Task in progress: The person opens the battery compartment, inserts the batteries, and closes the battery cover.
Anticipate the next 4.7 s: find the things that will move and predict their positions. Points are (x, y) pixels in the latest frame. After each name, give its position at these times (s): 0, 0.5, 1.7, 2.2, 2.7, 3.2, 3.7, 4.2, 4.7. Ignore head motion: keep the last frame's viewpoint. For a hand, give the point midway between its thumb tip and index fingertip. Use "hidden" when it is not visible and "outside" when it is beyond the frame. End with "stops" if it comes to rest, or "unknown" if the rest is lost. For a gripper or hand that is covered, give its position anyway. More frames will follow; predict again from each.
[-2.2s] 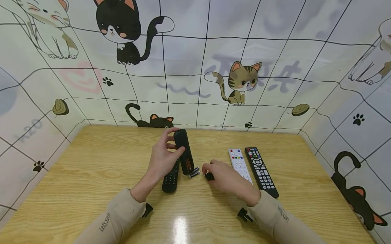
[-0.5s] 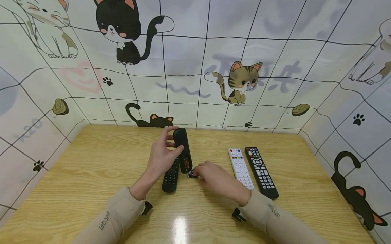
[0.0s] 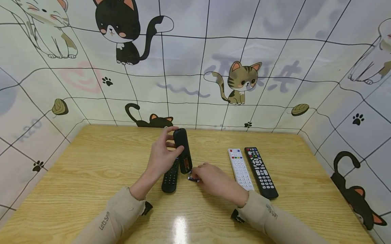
small battery: (194, 179) (195, 180) (195, 167) (194, 166) (193, 164) stops
right hand: (198, 182) (201, 181) (201, 170) (200, 169) (198, 168) (197, 168) (196, 170) (195, 169) (195, 162)

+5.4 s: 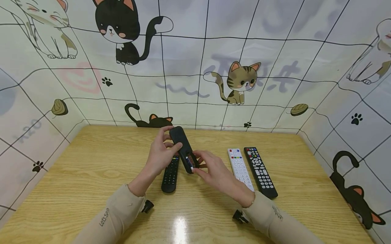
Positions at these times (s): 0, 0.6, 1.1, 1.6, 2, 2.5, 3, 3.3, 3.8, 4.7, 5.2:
small battery: (189, 164) (190, 164) (192, 164) (191, 164) (189, 165) (184, 165) (181, 165) stops
right hand: (194, 162) (195, 160) (196, 161) (195, 162) (195, 162) (199, 166) (197, 172) (195, 173) (195, 176) (195, 172) (195, 168)

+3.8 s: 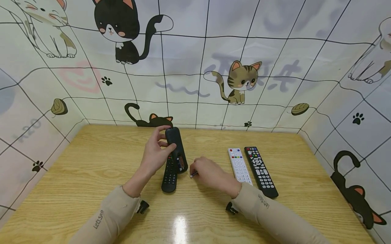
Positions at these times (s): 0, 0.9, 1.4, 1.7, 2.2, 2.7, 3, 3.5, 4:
black remote with battery compartment: (177, 150) (177, 151) (178, 151) (178, 151) (181, 151) (183, 153) stops
small battery: (180, 165) (180, 165) (181, 165) (182, 165) (185, 166) (186, 167) stops
small battery: (194, 174) (195, 170) (195, 166) (195, 164) (194, 162) (191, 163) (190, 163) (191, 164) (191, 166)
left hand: (175, 136) (176, 137) (176, 137) (177, 137) (178, 137) (181, 138) stops
right hand: (195, 176) (196, 172) (195, 168) (195, 166) (194, 164) (192, 163) stops

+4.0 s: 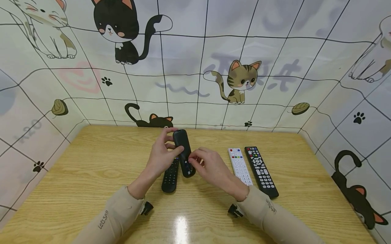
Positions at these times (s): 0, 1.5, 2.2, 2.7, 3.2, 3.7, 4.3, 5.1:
black battery cover: hidden (214, 181) (214, 181) (214, 181) (214, 181) (212, 179) (211, 181) (197, 172)
right hand: (191, 161) (192, 155) (192, 156) (192, 155) (207, 166) (211, 179) (210, 179) (198, 169)

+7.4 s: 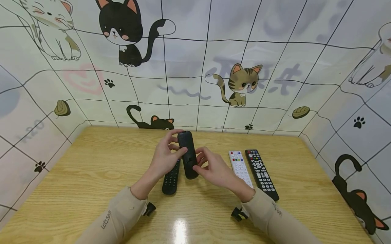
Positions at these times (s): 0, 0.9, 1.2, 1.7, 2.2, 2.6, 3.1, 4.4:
black remote with battery compartment: (188, 155) (188, 153) (190, 152) (191, 151) (191, 153) (189, 153) (183, 153) (153, 165)
left hand: (188, 140) (187, 138) (188, 138) (188, 136) (190, 136) (190, 136) (186, 135) (163, 147)
right hand: (196, 161) (195, 161) (194, 162) (193, 161) (192, 161) (191, 162) (194, 164) (222, 163)

